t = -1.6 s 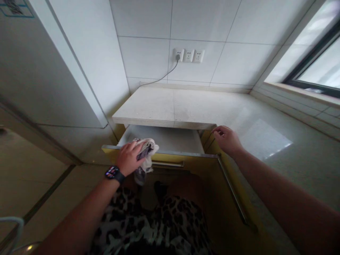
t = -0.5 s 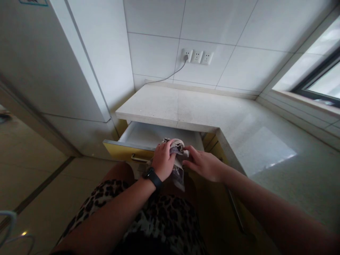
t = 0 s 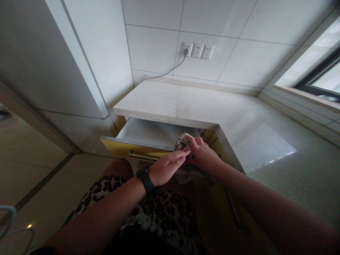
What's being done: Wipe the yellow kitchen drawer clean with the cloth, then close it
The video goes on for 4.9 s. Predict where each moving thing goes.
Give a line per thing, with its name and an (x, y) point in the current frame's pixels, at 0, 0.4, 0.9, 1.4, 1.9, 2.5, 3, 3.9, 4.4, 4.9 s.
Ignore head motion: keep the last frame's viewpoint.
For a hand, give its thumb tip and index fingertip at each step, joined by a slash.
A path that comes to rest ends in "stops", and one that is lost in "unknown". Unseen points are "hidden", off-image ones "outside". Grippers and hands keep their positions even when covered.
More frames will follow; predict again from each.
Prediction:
white patterned cloth: (183, 145) (184, 147) (186, 140) (186, 140) (172, 139) (201, 148) (156, 140) (188, 160) (143, 160) (163, 153)
yellow kitchen drawer: (158, 145) (160, 144) (162, 139) (158, 137) (154, 137) (157, 139) stops
left hand: (183, 157)/(191, 151) (160, 150)/(157, 145) (163, 141)/(157, 140) (152, 141)/(143, 139) (149, 144)/(144, 138) (149, 146)/(144, 140) (146, 147)/(144, 142) (148, 147)/(144, 140) stops
right hand: (185, 159)/(185, 136) (196, 153)/(182, 137) (194, 150)/(182, 141) (193, 149)/(187, 142) (161, 146)/(169, 141) (192, 151)/(205, 148) (152, 148)/(154, 133) (187, 154)/(198, 155) (152, 153)/(157, 154) unknown

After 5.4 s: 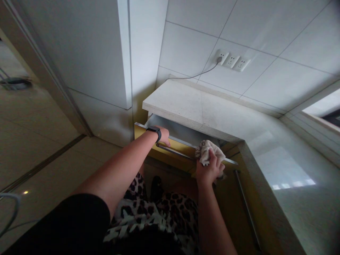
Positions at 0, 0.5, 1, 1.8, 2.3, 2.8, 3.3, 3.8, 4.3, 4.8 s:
white patterned cloth: (208, 154) (181, 146) (224, 164) (179, 142) (219, 158) (205, 165) (193, 170) (166, 167) (188, 169) (158, 168)
right hand: (200, 157)/(209, 150) (175, 152)/(174, 141) (215, 162)/(231, 162) (173, 148)/(176, 137) (213, 159)/(225, 153) unknown

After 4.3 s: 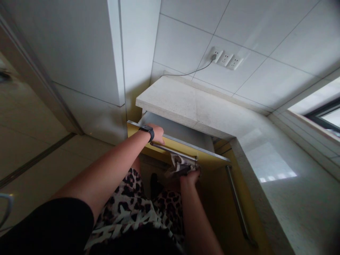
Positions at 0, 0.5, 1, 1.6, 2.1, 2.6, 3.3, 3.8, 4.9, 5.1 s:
white patterned cloth: (182, 166) (152, 166) (173, 176) (167, 170) (160, 170) (172, 176) (157, 171) (179, 178) (176, 156) (170, 152)
right hand: (197, 164)/(190, 157) (166, 156)/(159, 156) (187, 168)/(181, 166) (186, 162)/(175, 155) (173, 154)/(163, 153) (185, 161)/(181, 162) (171, 156)/(164, 156) (190, 164)/(188, 163) (172, 157)/(176, 145) (167, 156)/(170, 143)

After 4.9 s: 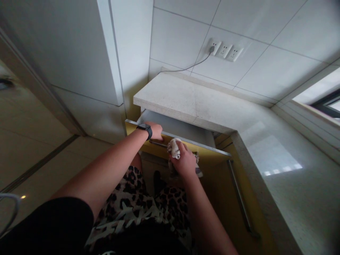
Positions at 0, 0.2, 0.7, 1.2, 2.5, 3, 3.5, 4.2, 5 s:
white patterned cloth: (176, 152) (170, 148) (189, 153) (179, 151) (178, 154) (169, 150) (167, 151) (172, 155) (179, 149)
right hand: (172, 153)/(176, 141) (167, 153)/(170, 139) (188, 157)/(190, 149) (177, 156)/(180, 148) (177, 159)/(179, 148) (169, 156)/(171, 146) (166, 157)/(168, 146) (171, 162)/(173, 148) (180, 156)/(183, 143)

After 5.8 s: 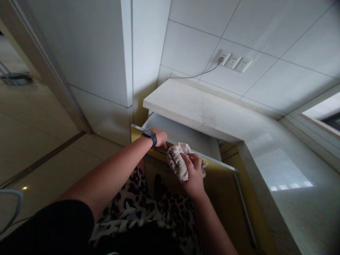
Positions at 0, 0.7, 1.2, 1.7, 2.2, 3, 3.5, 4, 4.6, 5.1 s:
white patterned cloth: (180, 159) (182, 154) (180, 150) (220, 136) (190, 149) (184, 153) (184, 151) (244, 144) (193, 148) (191, 147)
right hand: (179, 171)/(181, 154) (182, 161)/(186, 149) (177, 157)/(182, 146) (207, 137)/(228, 130) (191, 154)/(193, 147) (205, 154)/(196, 159) (181, 153)/(200, 143) (225, 153)/(243, 146) (198, 162)/(199, 149) (197, 161)/(196, 149)

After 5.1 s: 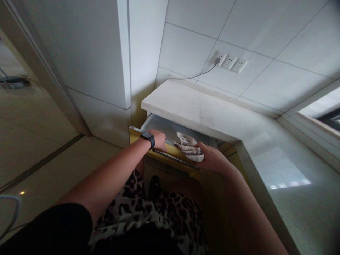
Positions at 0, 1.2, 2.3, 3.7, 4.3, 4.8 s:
white patterned cloth: (189, 147) (192, 143) (192, 141) (208, 174) (161, 172) (160, 174)
yellow kitchen drawer: (180, 148) (181, 148) (181, 147) (181, 144) (188, 144) (188, 144)
left hand: (167, 151)/(163, 142) (167, 151)/(163, 142) (167, 151)/(163, 142) (168, 147)/(165, 139) (158, 149)/(161, 142) (151, 180)/(158, 158)
right hand: (195, 162)/(194, 149) (195, 151)/(199, 146) (195, 150)/(200, 146) (201, 166)/(207, 162) (172, 163)/(160, 160) (169, 164)/(158, 161)

